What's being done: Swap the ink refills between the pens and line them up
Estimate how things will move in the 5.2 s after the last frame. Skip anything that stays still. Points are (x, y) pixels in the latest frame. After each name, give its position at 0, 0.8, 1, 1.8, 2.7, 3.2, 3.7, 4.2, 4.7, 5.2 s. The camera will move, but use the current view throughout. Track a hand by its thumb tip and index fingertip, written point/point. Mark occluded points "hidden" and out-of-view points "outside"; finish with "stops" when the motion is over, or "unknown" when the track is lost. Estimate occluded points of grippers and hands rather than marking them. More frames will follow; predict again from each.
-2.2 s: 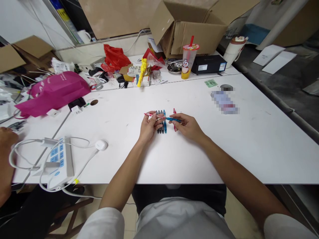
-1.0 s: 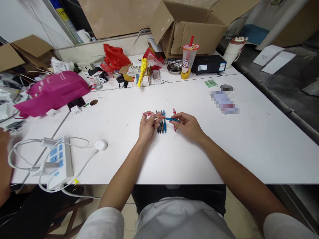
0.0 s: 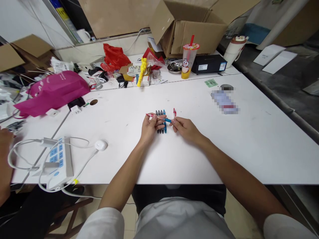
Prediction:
pen with pink top and blue grip: (162, 119) (160, 123) (160, 123) (162, 124) (166, 118) (170, 120) stops
left hand: (158, 113)/(156, 116) (158, 114)/(151, 110) (157, 114)/(152, 111) (162, 118)/(157, 112) (155, 117)/(154, 113) (155, 116)/(156, 116) stops
right hand: (171, 121)/(172, 127) (170, 121)/(170, 124) (172, 120)/(170, 121) (163, 143)/(157, 137) (168, 129)/(160, 122) (169, 128)/(163, 126) (169, 130)/(166, 127) (170, 130)/(168, 129) (171, 131)/(167, 127) (171, 132)/(167, 129)

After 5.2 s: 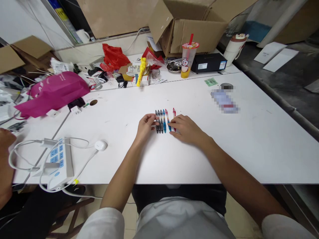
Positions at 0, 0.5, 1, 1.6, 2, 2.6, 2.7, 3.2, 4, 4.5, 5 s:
pink pen with pink grip: (174, 115) (174, 115) (175, 119) (176, 118) (161, 115) (163, 122) (163, 121) (165, 116) (167, 111) (168, 111) (165, 115)
left hand: (155, 116)/(156, 116) (155, 116)/(156, 116) (156, 116)/(156, 116) (155, 116)/(156, 117) (155, 112)/(156, 113) (157, 113)/(157, 117) (157, 112)/(157, 116) (161, 119)/(161, 114) (161, 128)/(165, 115) (156, 124)/(161, 114) (158, 116)/(159, 112)
right hand: (171, 132)/(167, 129) (168, 132)/(166, 129) (173, 123)/(174, 123) (179, 123)/(182, 127) (169, 121)/(172, 123) (167, 127)/(169, 130) (168, 126)/(169, 128) (171, 118)/(171, 123) (174, 114)/(176, 119) (175, 114)/(176, 119) (171, 118)/(172, 121)

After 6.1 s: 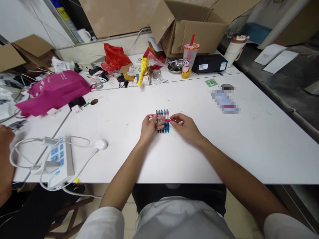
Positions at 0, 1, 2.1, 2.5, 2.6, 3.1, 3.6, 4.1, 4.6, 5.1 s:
pink pen with pink grip: (162, 119) (158, 116) (158, 116) (147, 114) (147, 114) (148, 114) (160, 118) (156, 116) (160, 118) (162, 118)
left hand: (157, 113)/(157, 117) (142, 110)/(145, 115) (145, 109)/(147, 114) (140, 109)/(143, 113) (142, 109)/(144, 113) (143, 108)/(145, 113) (155, 111)/(156, 116) (149, 110)/(150, 115) (152, 110)/(152, 116) (155, 111)/(155, 116)
right hand: (171, 122)/(170, 119) (178, 116)/(175, 117) (176, 116)/(176, 121) (178, 114)/(178, 118) (178, 114)/(178, 118) (178, 115)/(177, 119) (172, 121)/(172, 124) (177, 115)/(174, 118) (171, 122)/(171, 120) (173, 122)/(170, 121)

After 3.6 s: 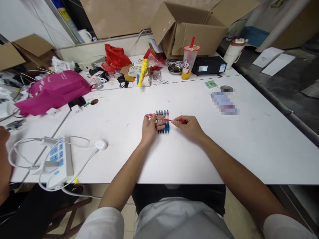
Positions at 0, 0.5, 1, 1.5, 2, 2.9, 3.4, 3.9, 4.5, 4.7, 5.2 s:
pink pen with pink grip: (160, 118) (156, 117) (160, 118) (162, 119) (164, 120) (163, 121) (163, 122) (164, 122) (159, 123) (159, 125) (163, 124)
left hand: (156, 112)/(156, 116) (150, 110)/(150, 115) (152, 111)/(152, 116) (155, 112)/(155, 116) (160, 114)/(159, 117) (159, 113)/(157, 117) (160, 114)/(158, 117) (161, 115)/(158, 118) (158, 114)/(152, 111) (158, 114)/(155, 112) (159, 114)/(154, 109)
right hand: (172, 122)/(173, 125) (177, 116)/(174, 119) (171, 122)/(171, 121) (173, 123)/(170, 122) (172, 122)/(171, 123) (169, 124)/(170, 127) (169, 125)/(170, 129) (168, 125)/(168, 131) (173, 119)/(171, 123) (172, 121)/(170, 123) (166, 136)/(160, 127)

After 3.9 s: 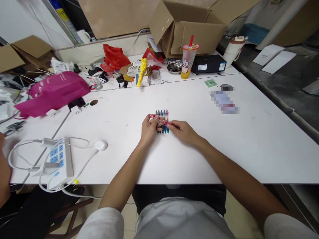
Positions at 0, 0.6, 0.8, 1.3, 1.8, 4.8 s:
pink pen with pink grip: (163, 121) (159, 123) (159, 125) (162, 124) (172, 118) (171, 119)
left hand: (160, 115)/(157, 118) (157, 114)/(152, 111) (157, 114)/(155, 112) (158, 114)/(153, 109) (154, 115)/(153, 114) unknown
right hand: (167, 125)/(168, 131) (172, 119)/(170, 122) (172, 121)/(169, 123) (166, 136)/(159, 127) (171, 128)/(169, 125) unknown

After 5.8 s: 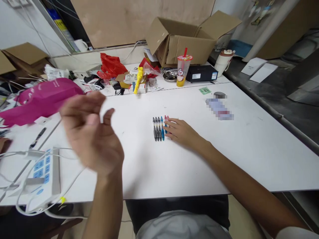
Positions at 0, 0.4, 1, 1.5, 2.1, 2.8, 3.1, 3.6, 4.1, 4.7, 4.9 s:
pen with pink top and blue grip: (165, 122) (165, 117) (162, 126) (162, 127) (162, 126) (158, 125) (157, 125) (152, 123) (157, 126) (159, 127) (160, 127)
right hand: (166, 134)/(162, 131) (172, 125)/(166, 121) (167, 130)/(165, 132) (168, 129)/(168, 125) (168, 129)/(167, 126) (171, 129)/(170, 127) (173, 125)/(173, 128) (176, 123)/(176, 127) (172, 127)/(171, 131) (170, 131)/(167, 129) (170, 131)/(167, 127)

